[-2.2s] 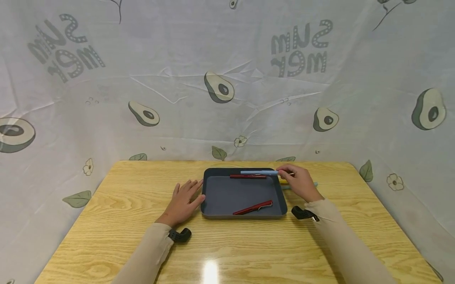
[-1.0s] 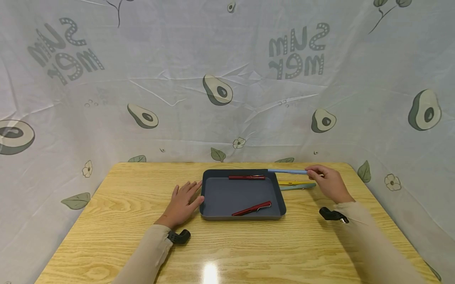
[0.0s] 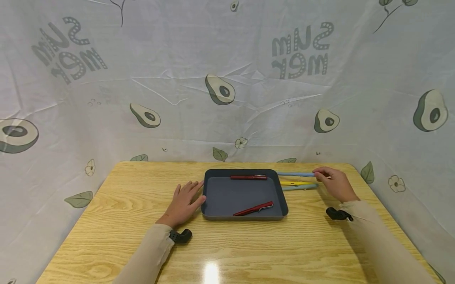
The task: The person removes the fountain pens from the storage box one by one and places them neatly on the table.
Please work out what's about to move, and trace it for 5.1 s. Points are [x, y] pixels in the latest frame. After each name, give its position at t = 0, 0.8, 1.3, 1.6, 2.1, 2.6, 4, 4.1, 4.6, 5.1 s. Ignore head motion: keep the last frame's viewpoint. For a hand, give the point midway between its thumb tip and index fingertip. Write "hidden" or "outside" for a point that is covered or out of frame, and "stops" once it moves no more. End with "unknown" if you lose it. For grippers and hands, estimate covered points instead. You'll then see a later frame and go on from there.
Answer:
right hand: [318, 173] [313, 176] [314, 177] [312, 176] [311, 171] [298, 172] [265, 174] [264, 174] [264, 176] [263, 181]

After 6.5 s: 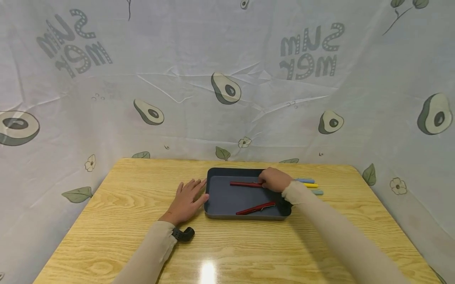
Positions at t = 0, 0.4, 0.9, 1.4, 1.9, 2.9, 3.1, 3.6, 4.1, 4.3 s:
dark red fountain pen: [249, 185] [249, 184] [249, 183] [263, 173] [278, 171] [298, 176] [300, 179] [304, 184] stops
right hand: [264, 186] [264, 186] [267, 183] [279, 175] [295, 174] [313, 179] [315, 181] [320, 186] stops

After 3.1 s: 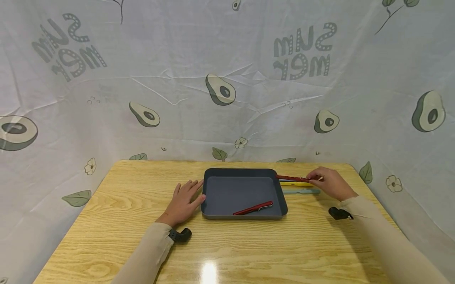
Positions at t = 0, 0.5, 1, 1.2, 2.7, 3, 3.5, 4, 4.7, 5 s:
right hand: [312, 180] [316, 185] [313, 186] [313, 186] [307, 180] [303, 179] [292, 180] [280, 181] [261, 195] [259, 204]

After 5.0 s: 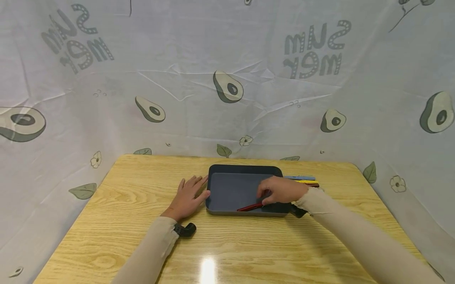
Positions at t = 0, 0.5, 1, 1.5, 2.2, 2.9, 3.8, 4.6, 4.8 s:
dark red fountain pen: [257, 206] [256, 205] [254, 204] [252, 203] [252, 190] [269, 177] [287, 173] [299, 170] [299, 169]
right hand: [265, 202] [267, 203] [267, 204] [264, 204] [264, 191] [282, 181] [299, 176] [310, 173] [310, 172]

